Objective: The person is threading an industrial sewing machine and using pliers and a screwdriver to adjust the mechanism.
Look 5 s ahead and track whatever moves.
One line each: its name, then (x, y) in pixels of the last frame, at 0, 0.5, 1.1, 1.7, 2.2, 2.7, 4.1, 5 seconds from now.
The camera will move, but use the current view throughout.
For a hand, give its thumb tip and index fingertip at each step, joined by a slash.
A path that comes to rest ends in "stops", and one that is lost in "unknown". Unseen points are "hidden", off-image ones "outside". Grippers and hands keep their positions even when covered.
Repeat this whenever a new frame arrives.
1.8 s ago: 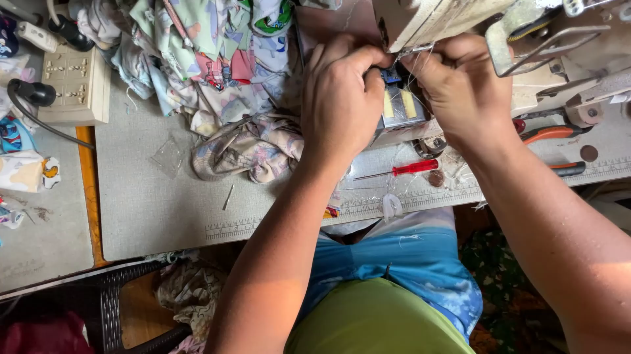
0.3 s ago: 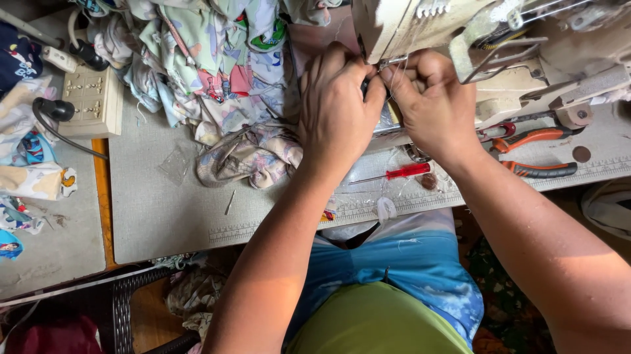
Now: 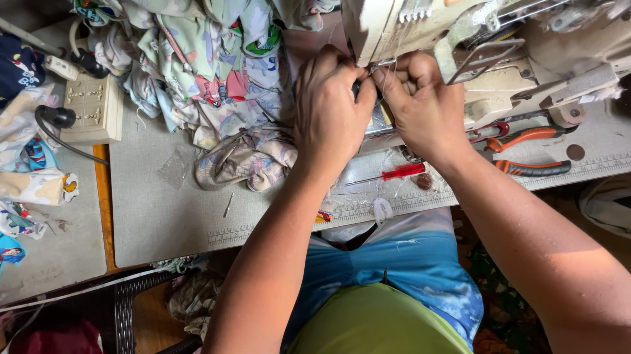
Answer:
orange-handled pliers: (517, 153) (517, 153) (517, 153) (517, 153) (517, 153) (520, 138) (501, 103) (429, 72)
left hand: (369, 77)/(364, 80) (371, 76)/(365, 77) (370, 71)/(360, 83) (359, 82)/(367, 80) (367, 78)/(361, 78) (364, 76)/(347, 97) (353, 86)/(367, 79) (345, 90)/(366, 75)
right hand: (380, 71)/(399, 91) (459, 81)/(459, 82) (503, 141)/(502, 134) (561, 133)/(565, 125) (563, 132)/(566, 121) (532, 165)/(522, 139) (484, 125)/(490, 100) (458, 83)/(460, 76)

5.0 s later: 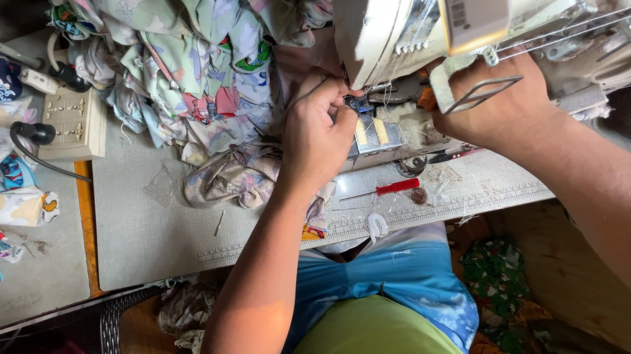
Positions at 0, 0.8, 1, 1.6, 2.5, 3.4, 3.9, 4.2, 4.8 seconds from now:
orange-handled pliers: (424, 95) (420, 95) (419, 94) (420, 94) (438, 84) (508, 184) (497, 158) (489, 153) (498, 145)
left hand: (338, 111)/(359, 96) (362, 108)/(351, 104) (370, 105)/(356, 102) (370, 103)/(351, 97) (348, 109)/(358, 99) (346, 108)/(365, 100) (361, 94)/(361, 93) (356, 99)/(359, 97) (367, 93)/(361, 94)
right hand: (451, 101)/(452, 93) (444, 81)/(433, 49) (433, 101)/(429, 78) (430, 104)/(441, 82) (475, 88)/(476, 103) (519, 177)/(508, 145) (496, 172)/(500, 129) (473, 185)/(500, 135) (437, 158)/(449, 145)

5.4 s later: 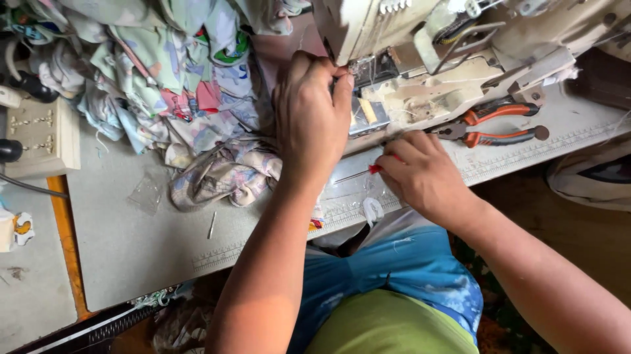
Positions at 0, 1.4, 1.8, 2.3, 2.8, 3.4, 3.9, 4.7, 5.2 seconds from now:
red-handled screwdriver: (376, 168) (395, 127) (392, 118) (389, 107) (378, 100) (390, 110) (388, 103) (401, 94) (400, 105)
left hand: (346, 76)/(343, 78) (361, 67)/(345, 73) (341, 75)/(346, 68) (343, 63)/(339, 63) (366, 67)/(373, 69) (349, 94)/(369, 64) (348, 87)/(369, 64) (347, 88)/(366, 58) (356, 89)/(368, 67)
right hand: (377, 168)/(383, 164) (397, 124)/(381, 100) (390, 117)/(386, 95) (385, 108)/(387, 99) (380, 118)/(380, 88) (391, 104)/(380, 91) (388, 116)/(382, 96) (401, 97)/(403, 87) (402, 99)/(396, 128)

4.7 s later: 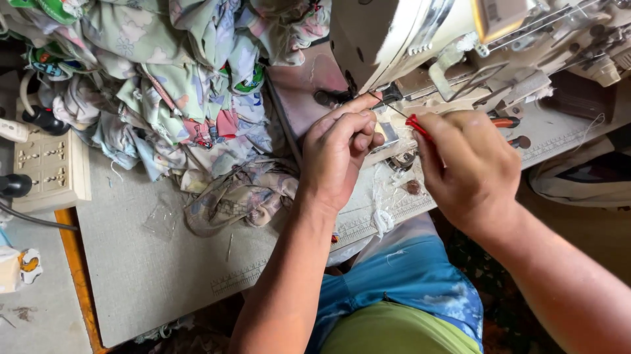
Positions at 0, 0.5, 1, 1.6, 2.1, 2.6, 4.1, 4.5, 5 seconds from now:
red-handled screwdriver: (413, 123) (412, 131) (411, 138) (411, 145) (407, 142) (406, 144) (371, 125) (389, 140) (371, 138)
left hand: (368, 121)/(379, 93) (375, 122)/(380, 100) (341, 103)/(337, 101) (357, 104)/(349, 108) (355, 99)/(348, 100) (354, 102)/(347, 98) (363, 94)/(351, 94) stops
right hand: (418, 127)/(420, 119) (419, 129)/(414, 154) (398, 136)/(410, 125) (399, 136)/(399, 126) (394, 133)/(393, 122) (396, 136)/(392, 124) (380, 134)/(374, 122) (383, 141)/(381, 128) (371, 141)/(365, 127)

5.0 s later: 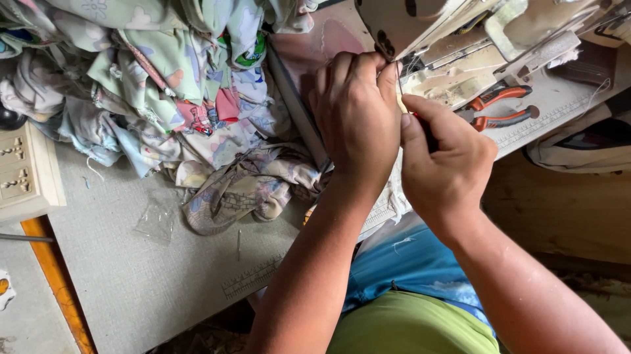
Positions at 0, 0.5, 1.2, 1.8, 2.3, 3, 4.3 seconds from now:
red-handled screwdriver: (411, 113) (423, 121) (397, 81) (425, 106) (404, 88) (412, 76) (442, 189)
left hand: (394, 65)/(384, 63) (403, 72)/(404, 85) (386, 100)/(392, 51) (386, 99)/(395, 52) (393, 101)/(405, 56) (389, 92)/(396, 54) (377, 58)/(370, 66)
right hand: (412, 116)/(403, 101) (426, 95)/(427, 108) (410, 111)/(396, 80) (408, 114)/(430, 74) (427, 126)/(406, 94) (429, 97)/(422, 77) (451, 184)/(433, 186)

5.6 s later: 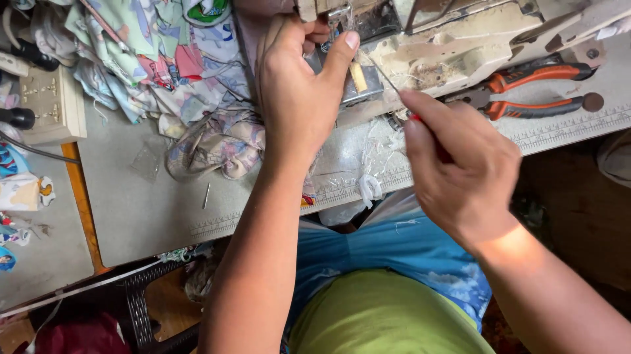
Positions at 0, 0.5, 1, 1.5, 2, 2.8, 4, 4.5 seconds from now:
red-handled screwdriver: (414, 116) (355, 62) (347, 53) (343, 83) (349, 105) (330, 53) (333, 54) (368, 93)
left hand: (346, 36)/(327, 36) (334, 28)/(319, 43) (335, 23)/(323, 37) (339, 31)/(325, 37) (287, 50)/(288, 45) (328, 69)/(357, 34) (322, 87)/(355, 24) (331, 89)/(365, 26)
right hand: (417, 120)/(409, 94) (370, 83)/(358, 65) (362, 81)/(350, 57) (344, 93)/(344, 71) (354, 82)/(349, 84) (345, 110)/(338, 62) (337, 109)/(333, 60) (370, 73)/(352, 67)

